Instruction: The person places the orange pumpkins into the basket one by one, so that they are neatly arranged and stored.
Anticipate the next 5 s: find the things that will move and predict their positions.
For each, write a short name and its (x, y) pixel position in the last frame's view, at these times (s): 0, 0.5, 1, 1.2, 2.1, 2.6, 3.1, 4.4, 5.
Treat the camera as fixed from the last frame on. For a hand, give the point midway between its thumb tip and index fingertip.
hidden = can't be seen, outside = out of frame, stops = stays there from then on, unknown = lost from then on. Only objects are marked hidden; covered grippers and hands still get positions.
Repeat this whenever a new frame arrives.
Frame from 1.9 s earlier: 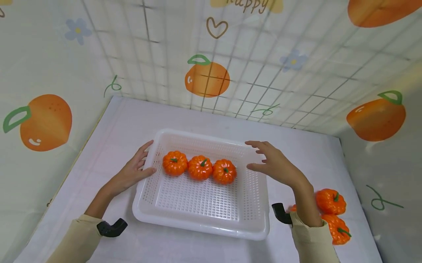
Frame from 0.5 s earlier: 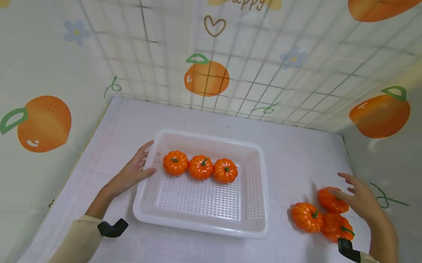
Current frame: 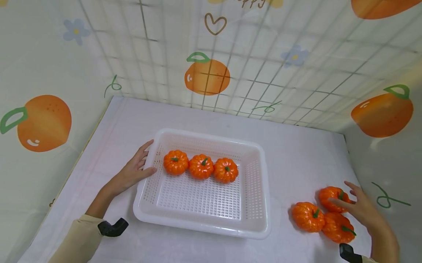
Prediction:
small orange pumpkin: (334, 199) (334, 199) (334, 198) (334, 198) (333, 196) (329, 183) (321, 170) (274, 143) (249, 140)
right hand: (346, 187) (345, 194) (345, 195) (345, 195) (345, 191) (341, 178) (332, 166) (287, 141) (261, 139)

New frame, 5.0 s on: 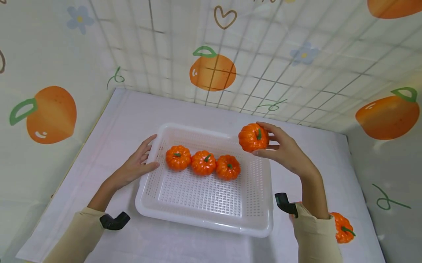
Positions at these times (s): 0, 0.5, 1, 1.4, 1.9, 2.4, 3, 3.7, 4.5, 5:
small orange pumpkin: (254, 138) (235, 140) (208, 148) (190, 161) (178, 181) (174, 187) stops
right hand: (266, 137) (248, 139) (223, 147) (206, 160) (191, 178) (188, 185) (188, 188) (208, 175) (268, 161) (311, 177)

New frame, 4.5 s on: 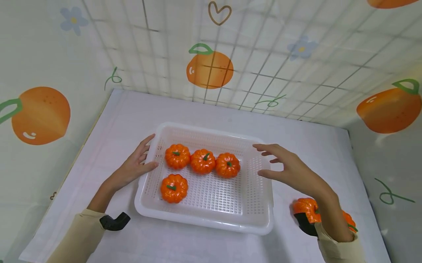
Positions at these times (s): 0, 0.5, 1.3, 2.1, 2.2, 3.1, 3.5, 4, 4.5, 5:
small orange pumpkin: (308, 210) (308, 210) (308, 210) (310, 211) (310, 211) (316, 193) (314, 179) (294, 163) (271, 154) (248, 154)
right hand: (267, 158) (311, 173) (323, 202) (317, 204) (317, 203) (321, 186) (319, 175) (301, 160) (279, 152) (255, 153)

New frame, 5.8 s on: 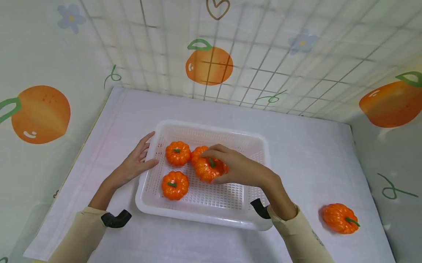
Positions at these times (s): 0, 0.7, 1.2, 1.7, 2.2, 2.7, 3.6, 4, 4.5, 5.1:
small orange pumpkin: (210, 168) (202, 188) stops
small orange pumpkin: (340, 218) (340, 218) (340, 218) (340, 218) (340, 218) (340, 218) (340, 218) (340, 218) (343, 216) (342, 209)
right hand: (220, 168) (213, 187) (212, 190) (216, 182) (253, 160) (310, 168) (351, 205) (350, 207) (347, 210) (347, 203)

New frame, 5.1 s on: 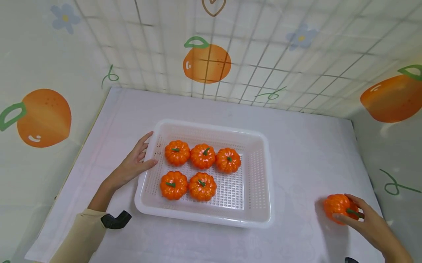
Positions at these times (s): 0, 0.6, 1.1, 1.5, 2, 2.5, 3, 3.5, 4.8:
small orange pumpkin: (341, 209) (331, 189) (314, 173) (302, 162) (274, 155) (253, 157) (236, 168) (229, 183) (228, 187)
right hand: (347, 200) (338, 182) (322, 168) (313, 159) (283, 153) (262, 156) (244, 168) (239, 181) (238, 181)

